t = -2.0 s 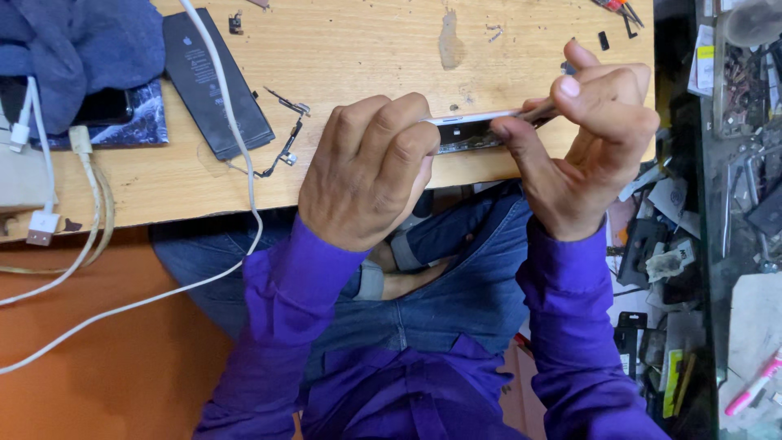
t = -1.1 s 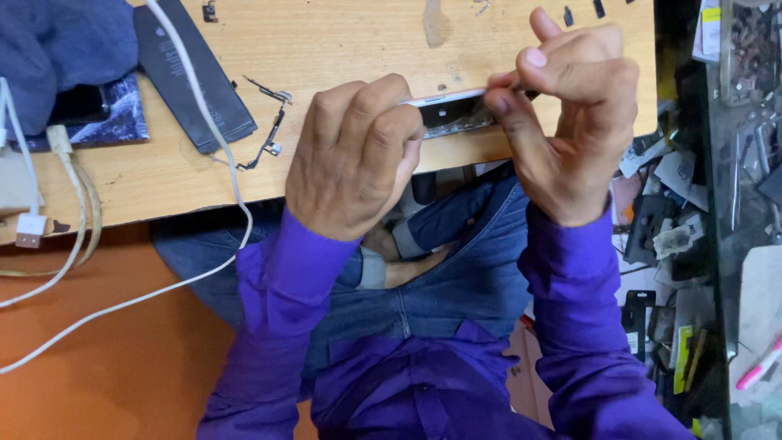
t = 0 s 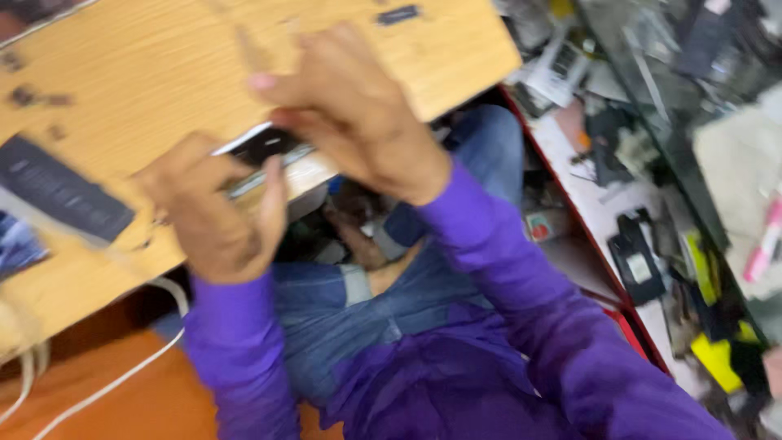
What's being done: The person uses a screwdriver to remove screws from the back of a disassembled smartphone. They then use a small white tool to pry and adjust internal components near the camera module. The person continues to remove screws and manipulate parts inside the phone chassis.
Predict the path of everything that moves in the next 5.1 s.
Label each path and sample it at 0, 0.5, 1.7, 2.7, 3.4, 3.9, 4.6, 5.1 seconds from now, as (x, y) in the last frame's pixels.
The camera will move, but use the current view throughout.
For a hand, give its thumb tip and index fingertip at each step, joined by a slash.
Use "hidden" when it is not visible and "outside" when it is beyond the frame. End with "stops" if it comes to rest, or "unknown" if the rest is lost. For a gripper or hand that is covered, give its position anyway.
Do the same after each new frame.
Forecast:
white smartphone chassis: (250, 159) (416, 137) (453, 158) (453, 141) (446, 143) (441, 137) stops
silver precision screwdriver: hidden (549, 261) (561, 293) outside (489, 53) (669, 111) (497, 153) (495, 159)
left hand: (268, 163)/(231, 167) (384, 151)/(392, 112) (410, 171)/(440, 128) (407, 157)/(420, 116) (403, 157)/(410, 110) (405, 160)/(425, 128) (434, 160)/(432, 134) (410, 161)/(426, 134)
right hand: (271, 124)/(259, 91) (555, 259)/(545, 247) (567, 295)/(599, 283) (506, 10)/outside (483, 71)/(486, 52) (594, 88)/(602, 91) (446, 151)/(464, 137) (463, 153)/(467, 147)

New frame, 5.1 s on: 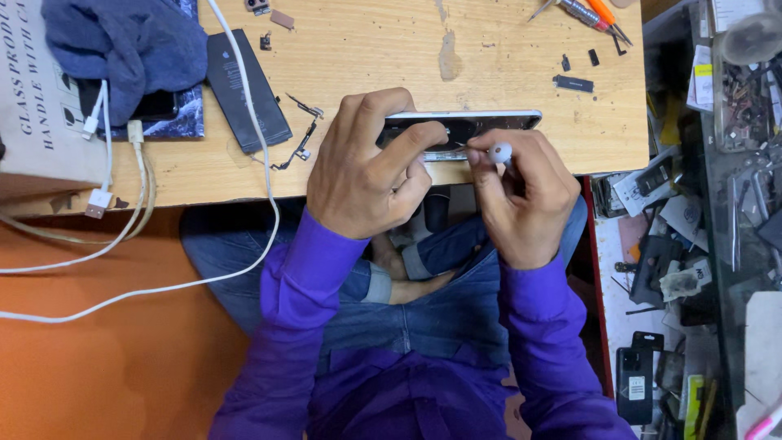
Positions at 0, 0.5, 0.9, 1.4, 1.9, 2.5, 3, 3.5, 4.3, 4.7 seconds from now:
silver precision screwdriver: (505, 161) (455, 176) (454, 179) (528, 175) outside (562, 2) (543, 137) (532, 135) (529, 139) (537, 144)
left hand: (418, 159)/(436, 132) (400, 162)/(427, 129) (399, 162)/(426, 129) (401, 162)/(426, 131) (422, 168)/(435, 146) (431, 165)/(435, 146) (446, 166)/(441, 135) (447, 164)/(441, 141) (447, 161)/(437, 140) (417, 176)/(431, 152)
right hand: (473, 153)/(478, 147) (456, 175)/(446, 156) (455, 173)/(442, 156) (513, 185)/(513, 143) (545, 13)/outside (521, 20)/outside (499, 145)/(643, 124) (484, 143)/(617, 123) (481, 145)/(619, 124) (492, 148)/(622, 132)

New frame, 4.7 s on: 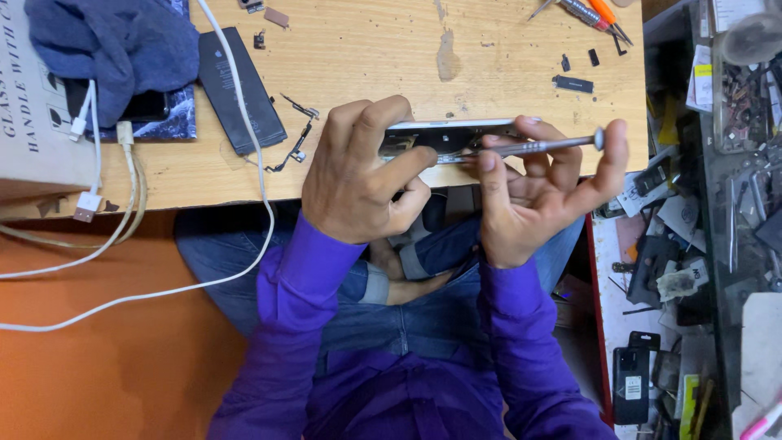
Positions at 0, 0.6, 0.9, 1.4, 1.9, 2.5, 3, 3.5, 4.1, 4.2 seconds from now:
silver precision screwdriver: (535, 147) (499, 150) (497, 148) (489, 146) (471, 138) (473, 141) (467, 139) (471, 134) (474, 136) (466, 138)
left hand: (414, 178)/(428, 154) (422, 178)/(424, 161) (421, 178)/(425, 161) (424, 181)/(424, 163) (422, 181)/(420, 165) (422, 180)/(415, 169) stops
right hand: (490, 149)/(621, 136) (456, 160)/(558, 144) (454, 161)/(553, 145) (464, 150)/(517, 131) (455, 129)/(479, 113) (460, 141)/(481, 120) (450, 134)/(477, 111) (447, 130)/(480, 105) (448, 137)/(482, 113) (452, 136)/(478, 117)

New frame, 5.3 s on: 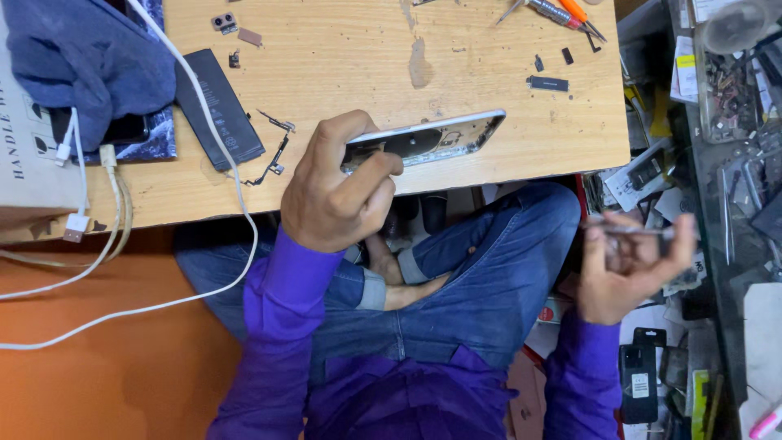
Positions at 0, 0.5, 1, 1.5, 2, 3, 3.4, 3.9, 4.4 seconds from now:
silver precision screwdriver: (633, 233) outside (493, 7) (516, 138) (491, 142) (502, 147) (498, 149) (496, 148) (469, 147)
left hand: (382, 176)/(391, 165) (383, 178)/(391, 165) (397, 174)/(396, 156) (407, 169)/(395, 150) (405, 170)/(397, 146) (403, 169)/(395, 151) (404, 169)/(397, 150) (407, 169)/(396, 150) (373, 165)/(381, 137)
right hand: (588, 227)/(671, 217) (476, 2)/outside outside (473, 147)/(614, 117) (446, 152)/(578, 123) (451, 149)/(587, 142) (449, 153)/(583, 144) (446, 153)/(580, 143) (424, 154)/(546, 133)

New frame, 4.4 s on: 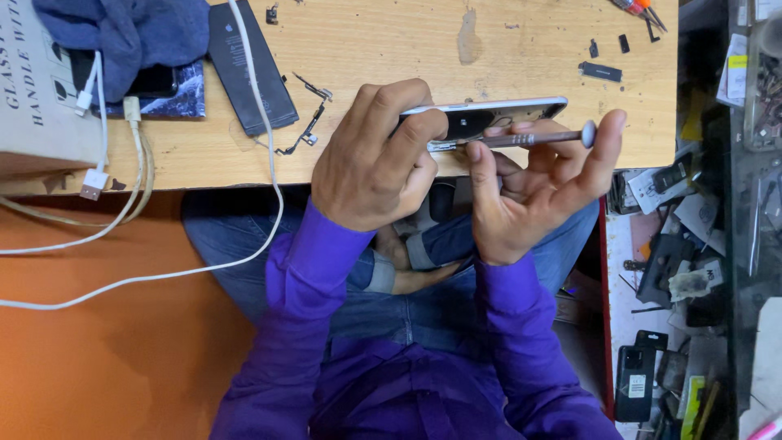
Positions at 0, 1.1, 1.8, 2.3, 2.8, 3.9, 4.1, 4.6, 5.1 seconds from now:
white smartphone chassis: (473, 123) (460, 123) (436, 133) (436, 135) (442, 132) (477, 132) (476, 130) (475, 133) (473, 122)
silver precision screwdriver: (528, 139) (498, 125) (459, 117) (447, 118) (470, 108) (566, 17) (549, 21) (652, 19) (571, 174)
left hand: (418, 149)/(438, 119) (401, 154)/(422, 104) (398, 147)/(405, 110) (408, 149)/(405, 87) (412, 148)/(397, 94) (417, 151)/(435, 107) (416, 149)/(435, 106) (417, 150)/(436, 105) (409, 141)/(446, 97)
right hand: (474, 142)/(620, 131) (450, 145)/(555, 118) (447, 112)/(473, 93) (446, 108)/(465, 87) (441, 106)/(474, 85) (533, 29)/(544, 23) (526, 31)/(533, 26) (613, 22)/(615, 19) (519, 170)/(545, 162)

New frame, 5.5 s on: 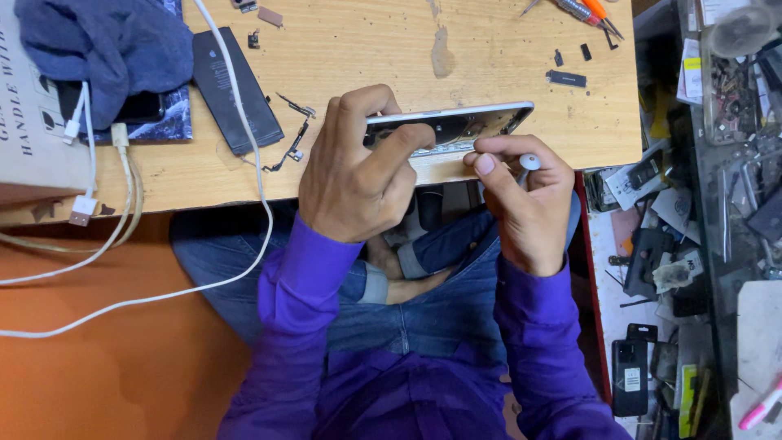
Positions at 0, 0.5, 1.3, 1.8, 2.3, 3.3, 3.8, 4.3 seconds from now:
silver precision screwdriver: (527, 167) (498, 165) (506, 176) (502, 168) (494, 167) (478, 182) (468, 185) (471, 187)
left hand: (404, 160)/(425, 136) (434, 163)/(431, 142) (410, 160)/(424, 137) (428, 161)/(424, 142) (435, 161)/(424, 145) (416, 159)/(414, 143) (394, 150)/(410, 120) (385, 151)/(416, 108)
right hand: (483, 159)/(486, 144) (455, 156)/(456, 152) (474, 153)/(480, 151) (461, 159)/(461, 156) (451, 157)/(449, 155) (457, 158)/(457, 149) (457, 169)/(447, 152) (463, 163)/(462, 150)

